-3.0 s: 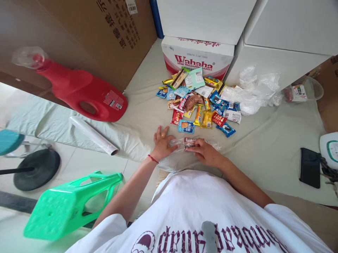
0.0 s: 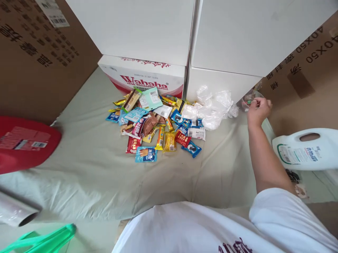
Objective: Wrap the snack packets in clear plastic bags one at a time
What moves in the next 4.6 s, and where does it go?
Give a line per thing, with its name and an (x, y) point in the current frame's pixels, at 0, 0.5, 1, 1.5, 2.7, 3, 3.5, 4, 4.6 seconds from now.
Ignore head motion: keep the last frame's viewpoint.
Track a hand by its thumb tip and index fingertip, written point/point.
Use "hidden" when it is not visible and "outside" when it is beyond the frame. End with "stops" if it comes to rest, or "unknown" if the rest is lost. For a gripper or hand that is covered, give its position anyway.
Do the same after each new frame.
clear plastic bag: hidden (197, 116) (185, 141) (166, 177) (161, 180) (168, 185) (158, 183) (161, 178) (149, 200)
right hand: (254, 101)/(251, 102) (195, 117)/(193, 114) (188, 151)/(194, 148) (179, 172)/(178, 171) (178, 167)/(182, 166) (177, 173)/(179, 173) (180, 182)/(182, 175) (187, 161)/(191, 156) (164, 179)/(169, 176)

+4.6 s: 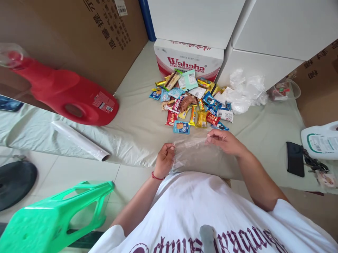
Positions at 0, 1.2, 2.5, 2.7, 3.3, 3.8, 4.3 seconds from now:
clear plastic bag: (194, 151) (199, 154) (204, 150) (204, 149) (197, 155) (201, 153) (201, 153)
light blue cracker packet: (182, 127) (182, 127) (182, 127) (182, 127) (181, 126) (191, 146) (193, 146)
left hand: (174, 146)/(174, 147) (182, 144)/(178, 145) (183, 144)/(187, 142) (178, 140)/(176, 133) (187, 148)/(177, 133) (180, 144)/(178, 133) (181, 144)/(177, 132)
right hand: (205, 139)/(206, 140) (194, 135)/(189, 130) (177, 169)/(177, 167) (179, 175)/(175, 161) (182, 123)/(184, 121) (190, 141)/(189, 141) (222, 131)/(223, 124)

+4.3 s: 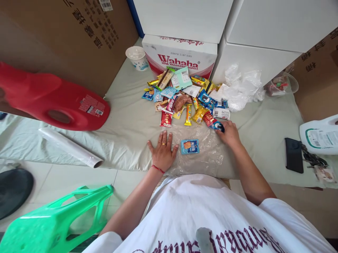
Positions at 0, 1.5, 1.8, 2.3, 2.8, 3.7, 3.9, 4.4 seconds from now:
clear plastic bag: (200, 151) (188, 155) (185, 150) (184, 140) (185, 139) (184, 145) (186, 145) (198, 146)
dark blue cookie packet: (218, 126) (189, 146) (189, 146) (187, 145) (190, 145) (184, 146) (184, 146) (188, 142)
left hand: (177, 145)/(172, 133) (155, 160)/(166, 151) (160, 168)/(164, 156) (158, 142)/(154, 142) (183, 148)/(190, 144) (161, 139)/(161, 138) (175, 148)/(173, 153) (193, 148)/(195, 150)
right hand: (219, 129)/(221, 123) (211, 166)/(208, 167) (206, 141)/(208, 143) (210, 135)/(211, 136) (190, 126)/(189, 124) (192, 153)/(181, 152) (190, 153)/(181, 152) (206, 141)/(204, 137)

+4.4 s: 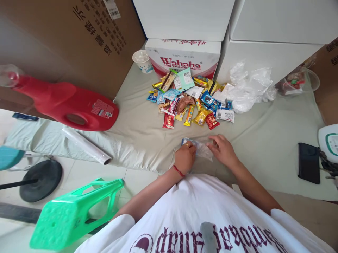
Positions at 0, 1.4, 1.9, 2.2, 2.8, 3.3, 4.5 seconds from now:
clear plastic bag: (199, 149) (214, 146) (244, 123) (261, 110) (297, 84) stops
dark blue cookie packet: (189, 144) (212, 146) hidden hidden hidden hidden hidden
clear plastic bag: hidden hidden hidden hidden (231, 95) (196, 134) (191, 145)
left hand: (194, 150)/(196, 152) (210, 147)/(208, 138) (170, 157)/(169, 157) (173, 157)/(174, 155) (172, 157)/(175, 156) (181, 150)/(182, 147) (178, 144)/(179, 146)
right hand: (207, 144)/(206, 140) (219, 147)/(217, 146) unknown

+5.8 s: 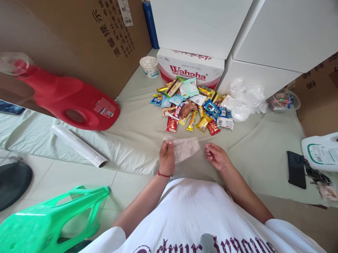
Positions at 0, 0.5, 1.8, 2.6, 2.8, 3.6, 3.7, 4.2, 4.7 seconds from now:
clear plastic bag: (185, 149) (184, 150) (188, 149) (191, 154) (189, 152) (197, 149) (194, 146) (193, 150) (197, 145)
left hand: (172, 141)/(173, 147) (173, 141)/(182, 144) (180, 142)/(181, 147) (184, 146)/(183, 149) (177, 142)/(176, 148) (168, 139)/(169, 145) (173, 142)/(175, 147) (173, 143)/(173, 148) (173, 137)/(170, 141)
right hand: (206, 146)/(207, 148) (184, 161)/(185, 161) (193, 144)/(193, 139) (197, 143)/(196, 144) (198, 145)/(197, 146) (228, 143)/(226, 141) (200, 154)/(199, 149) (212, 142)/(211, 145) (219, 126)/(221, 129)

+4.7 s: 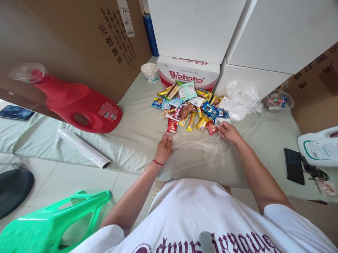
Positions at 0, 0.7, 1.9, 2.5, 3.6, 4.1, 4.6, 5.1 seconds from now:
clear plastic bag: (196, 144) (195, 145) (199, 151) (201, 144) (201, 150) (207, 152) (202, 158) (199, 153)
right hand: (216, 125)/(219, 128) (197, 155)/(195, 157) (219, 170)/(213, 171) (192, 162)/(191, 157) (181, 171)/(179, 171) (190, 168)/(185, 168) (211, 143)/(208, 137) (214, 134)/(212, 134)

